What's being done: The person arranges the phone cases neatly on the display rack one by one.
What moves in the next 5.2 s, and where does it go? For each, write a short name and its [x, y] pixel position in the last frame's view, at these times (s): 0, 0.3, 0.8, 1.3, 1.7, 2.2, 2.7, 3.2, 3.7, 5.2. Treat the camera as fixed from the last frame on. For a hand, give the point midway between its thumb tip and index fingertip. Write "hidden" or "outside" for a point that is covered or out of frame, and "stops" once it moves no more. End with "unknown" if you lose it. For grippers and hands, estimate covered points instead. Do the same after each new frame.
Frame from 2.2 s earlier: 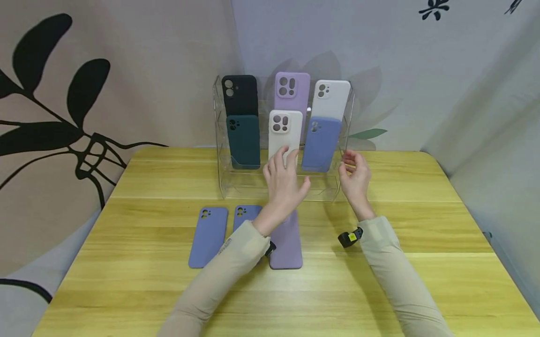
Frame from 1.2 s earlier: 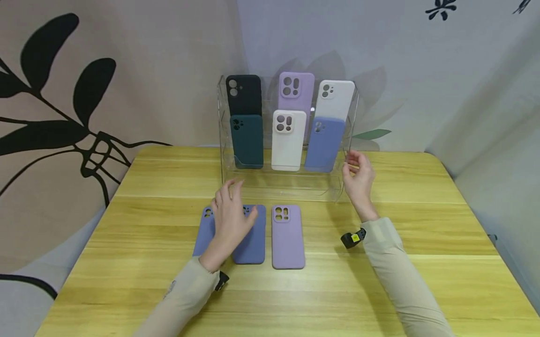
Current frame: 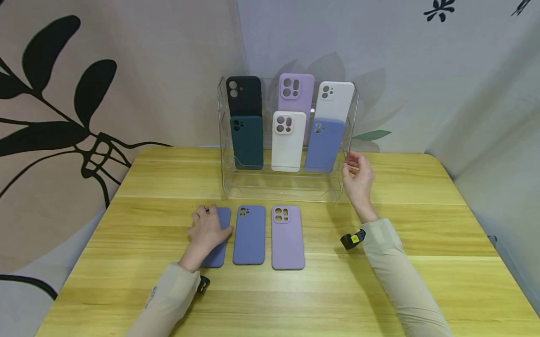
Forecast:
blue phone case: [213, 237] [213, 237] [217, 234] [225, 225] [232, 216] [240, 196] [249, 167] [252, 163] [250, 169] [249, 174]
left hand: [218, 216] [218, 216] [222, 210] [230, 203] [236, 194] [242, 175] [251, 150] [255, 146] [256, 152] [251, 159]

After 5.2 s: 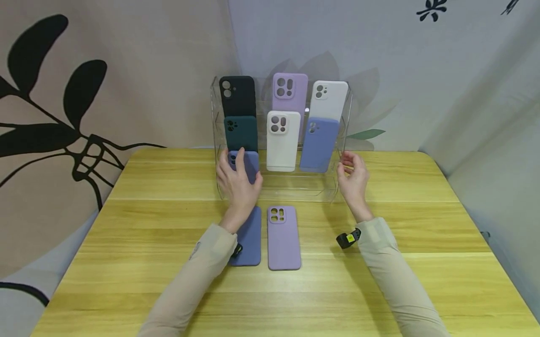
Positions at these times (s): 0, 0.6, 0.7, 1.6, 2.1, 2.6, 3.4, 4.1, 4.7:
blue phone case: [246, 236] [246, 236] [246, 236] [246, 236] [246, 236] [245, 236] [242, 239] [252, 231] [275, 191]
left hand: [246, 160] [239, 171] [239, 174] [249, 209] [249, 216] [250, 217] [250, 221] [259, 210] [277, 173]

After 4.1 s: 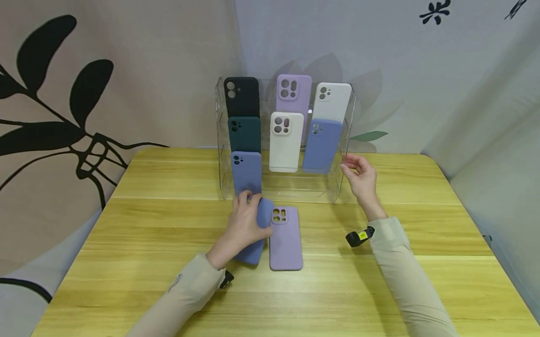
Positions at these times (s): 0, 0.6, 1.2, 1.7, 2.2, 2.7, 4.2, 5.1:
blue phone case: [254, 231] [278, 191] [286, 157] [287, 163] [285, 169] [286, 173] stops
left hand: [261, 211] [280, 173] [288, 142] [290, 148] [288, 153] [288, 159] [286, 203] [289, 222]

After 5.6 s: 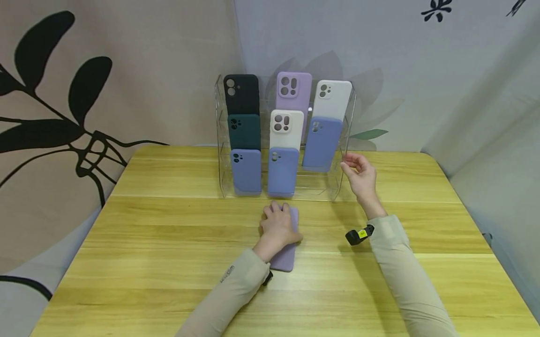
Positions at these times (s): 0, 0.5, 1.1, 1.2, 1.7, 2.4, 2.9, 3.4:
lilac phone case: [283, 239] [286, 238] [300, 226] [305, 220] [316, 170] [323, 159] [322, 168] [321, 173]
left hand: [289, 222] [294, 219] [306, 208] [309, 201] [319, 153] [326, 145] [326, 154] [325, 158]
right hand: [338, 160] [338, 160] [338, 160] [338, 160] [338, 159] [338, 159] [340, 162] [346, 169]

